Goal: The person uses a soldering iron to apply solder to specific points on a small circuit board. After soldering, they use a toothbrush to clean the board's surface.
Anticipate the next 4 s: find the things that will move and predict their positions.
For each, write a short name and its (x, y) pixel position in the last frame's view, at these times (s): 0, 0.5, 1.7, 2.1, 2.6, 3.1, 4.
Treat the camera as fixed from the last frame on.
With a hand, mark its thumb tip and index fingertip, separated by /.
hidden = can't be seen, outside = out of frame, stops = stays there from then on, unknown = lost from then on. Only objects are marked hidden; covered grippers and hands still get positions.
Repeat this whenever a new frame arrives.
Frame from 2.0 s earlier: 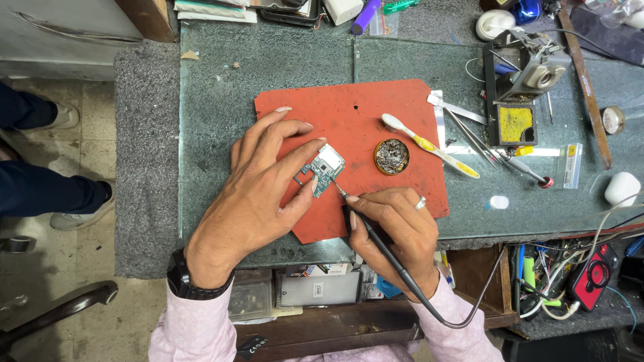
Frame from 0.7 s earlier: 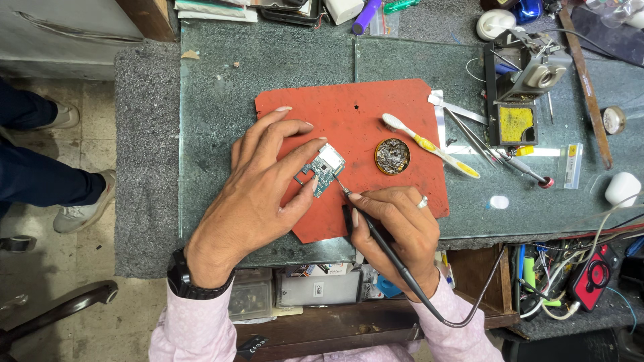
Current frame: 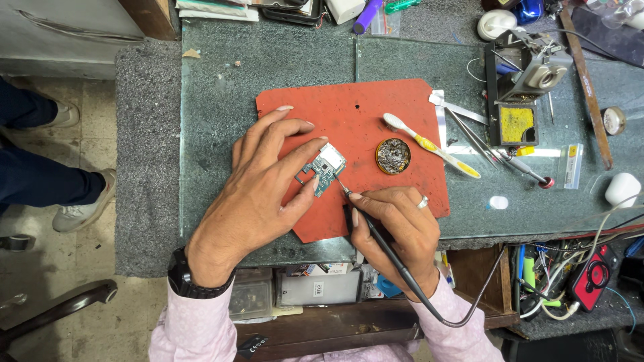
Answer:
black corded soldering iron: (385, 247) (386, 247) (426, 230) (427, 232) (389, 241) stops
left hand: (314, 188)/(320, 146) (313, 188)/(320, 147) (312, 195)/(325, 149) (319, 200)/(326, 150) (328, 200)/(322, 145) stops
right hand: (357, 212)/(357, 199) (358, 212)/(357, 199) (401, 186)/(403, 175) (401, 189)/(405, 177) (363, 211)/(367, 195) stops

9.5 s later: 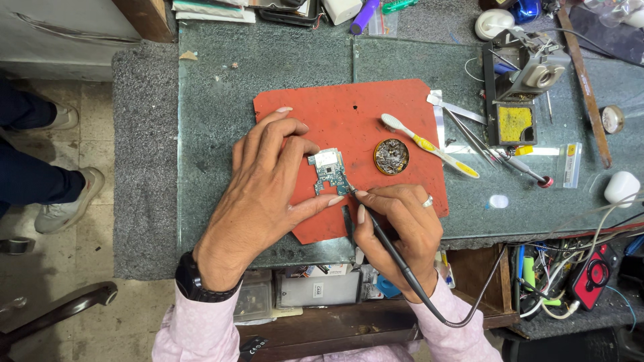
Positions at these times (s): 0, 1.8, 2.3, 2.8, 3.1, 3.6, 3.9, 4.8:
left hand: (336, 206)/(316, 154) (316, 199)/(315, 152) stops

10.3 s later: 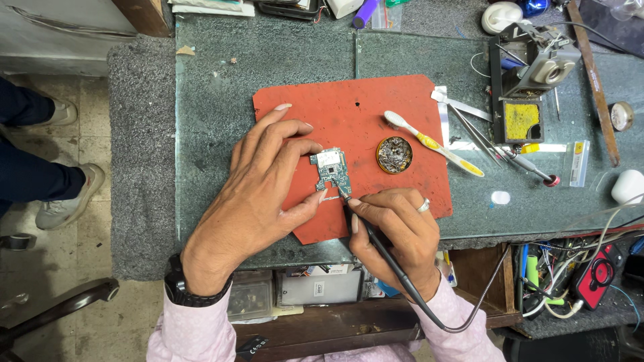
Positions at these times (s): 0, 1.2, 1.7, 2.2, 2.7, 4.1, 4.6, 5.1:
small green circuit board: (332, 173) (332, 173) (331, 173) (333, 174) (336, 175) (331, 169) (331, 167) (329, 160)
black corded soldering iron: (385, 254) (386, 254) (396, 258) (402, 248) (410, 245) (428, 234) (429, 238) (426, 243)
left hand: (321, 199)/(314, 152) (321, 199)/(315, 152) (328, 205)/(318, 151) (330, 207)/(320, 155) (330, 203)/(324, 154) (316, 201)/(333, 132) (321, 202)/(333, 132) (341, 206)/(321, 123)
right hand: (358, 218)/(356, 205) (359, 217)/(357, 205) (370, 217)/(370, 205) (382, 211)/(384, 197) (392, 206)/(393, 192) (400, 188)/(403, 176) (403, 189)/(405, 177) (406, 199)/(409, 183)

